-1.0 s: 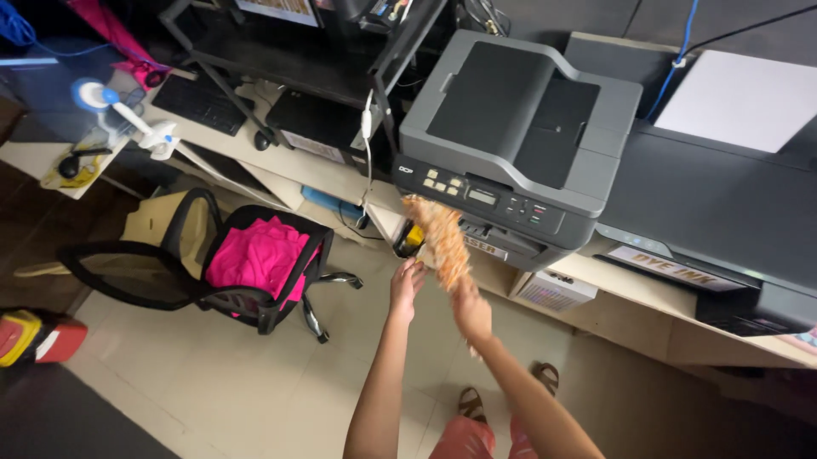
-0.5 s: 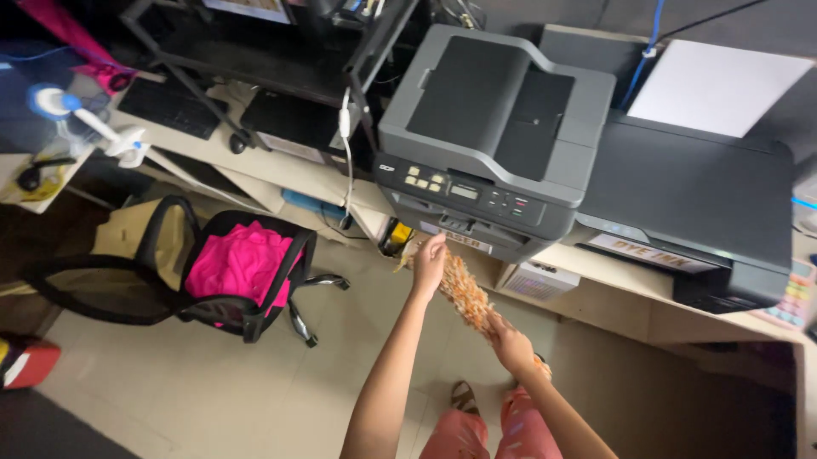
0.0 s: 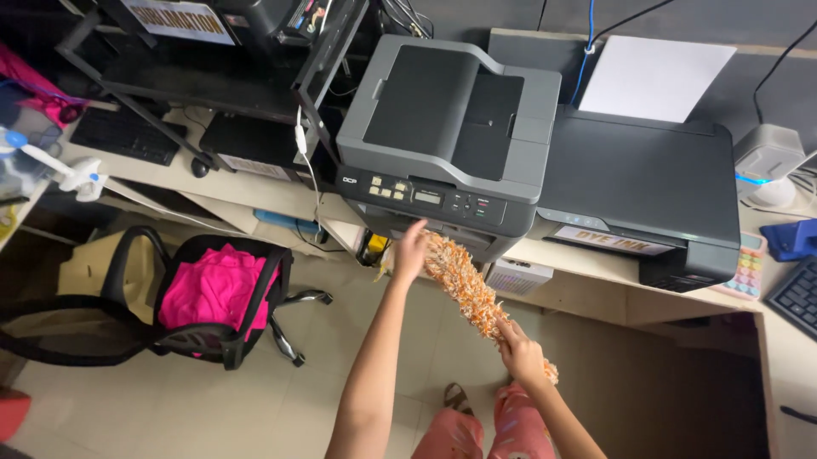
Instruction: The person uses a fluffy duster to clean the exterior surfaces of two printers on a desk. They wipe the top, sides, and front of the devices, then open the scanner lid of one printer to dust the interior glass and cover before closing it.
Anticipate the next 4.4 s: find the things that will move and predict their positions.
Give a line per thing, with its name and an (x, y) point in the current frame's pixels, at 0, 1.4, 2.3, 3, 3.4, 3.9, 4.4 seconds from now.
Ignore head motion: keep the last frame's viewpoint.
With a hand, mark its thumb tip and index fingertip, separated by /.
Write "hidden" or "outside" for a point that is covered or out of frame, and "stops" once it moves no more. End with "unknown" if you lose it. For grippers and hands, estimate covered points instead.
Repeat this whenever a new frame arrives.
orange and white fluffy duster: (480, 301) (461, 271) (547, 287) (481, 265) (438, 247) (371, 271) (348, 264)
left hand: (425, 241)/(426, 222) (411, 276)/(410, 270) (448, 295)/(452, 290) (447, 313)/(448, 307) (398, 313)/(398, 306) (375, 269)/(367, 261) (350, 259)/(340, 245)
right hand: (502, 341)/(498, 319) (492, 291)/(477, 278) (556, 286)/(552, 276) (512, 276)/(502, 261) (463, 267)/(467, 263) (387, 316)/(386, 305) (354, 300)/(354, 286)

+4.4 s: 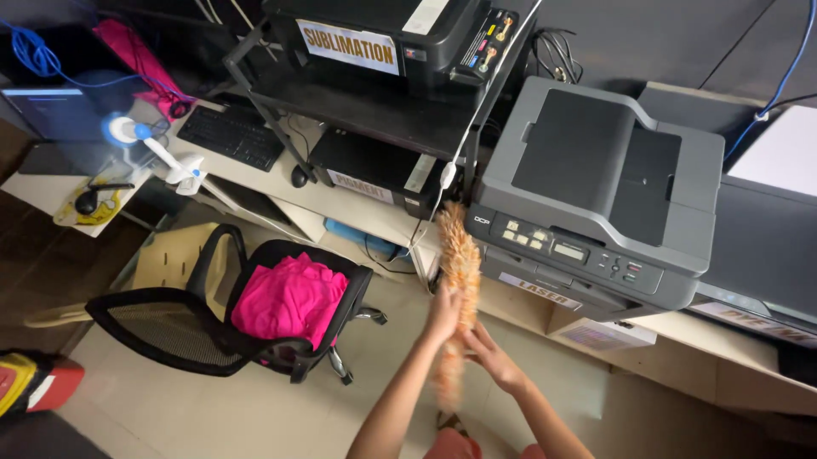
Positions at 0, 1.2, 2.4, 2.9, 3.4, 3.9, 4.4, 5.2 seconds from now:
orange and white fluffy duster: (457, 296) (640, 98) (609, 57) (645, 71) (588, 132) (559, 184) (444, 224) (310, 165)
white power cord with inline switch: (448, 175) (448, 175) (468, 60) (471, 69) (478, 85) (449, 168) stops
left hand: (458, 291)/(446, 273) (476, 125)/(470, 111) (480, 68)/(470, 51) (478, 77)/(472, 59) (446, 104)/(451, 99) (400, 163)/(410, 156) (381, 215)/(374, 204) (334, 180)/(312, 165)
right hand: (465, 337)/(461, 321) (655, 136)/(661, 114) (634, 84)/(628, 60) (668, 95)/(662, 74) (641, 142)/(619, 120) (609, 188)/(567, 170) (481, 249)/(463, 211) (339, 204)/(326, 163)

